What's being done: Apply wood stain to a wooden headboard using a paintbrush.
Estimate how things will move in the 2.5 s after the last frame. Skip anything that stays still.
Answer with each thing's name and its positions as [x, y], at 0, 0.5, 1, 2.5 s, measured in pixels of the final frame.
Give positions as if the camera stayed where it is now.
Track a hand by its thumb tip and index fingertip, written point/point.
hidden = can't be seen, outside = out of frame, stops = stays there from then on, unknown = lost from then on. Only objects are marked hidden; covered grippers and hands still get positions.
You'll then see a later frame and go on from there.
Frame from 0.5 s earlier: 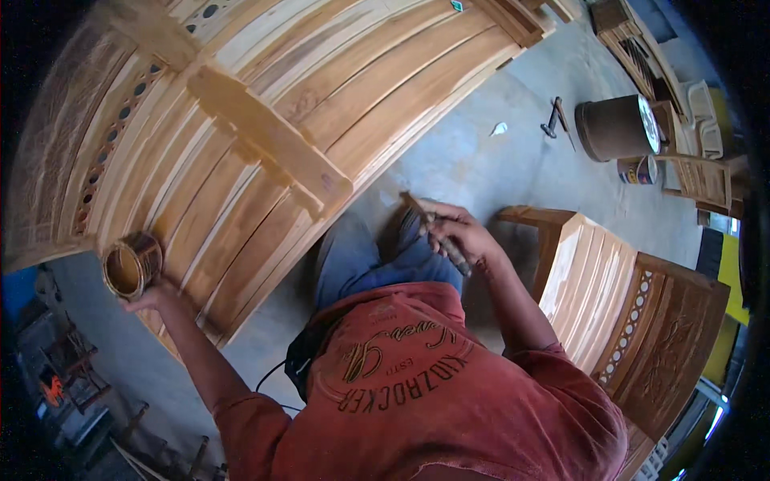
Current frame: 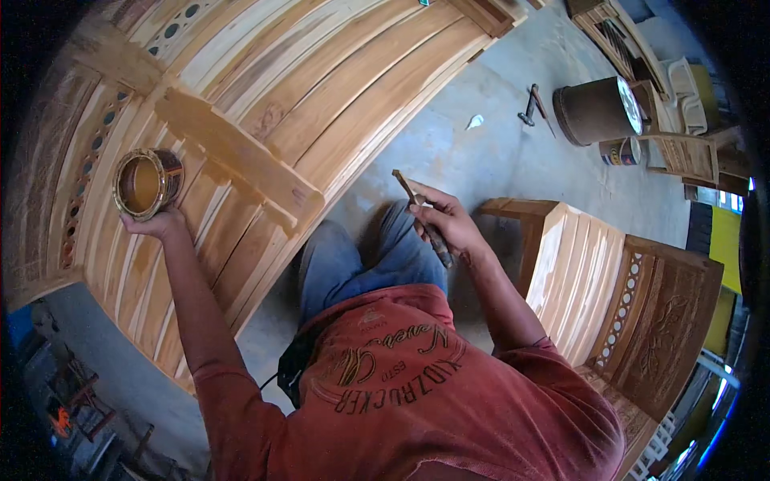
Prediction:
wooden-handled paintbrush: [422, 218] [416, 200] [413, 100] [451, 99]
right hand: [415, 210]/[406, 185] [408, 193]/[400, 167] [408, 104]/[397, 86] [435, 80]/[435, 76]

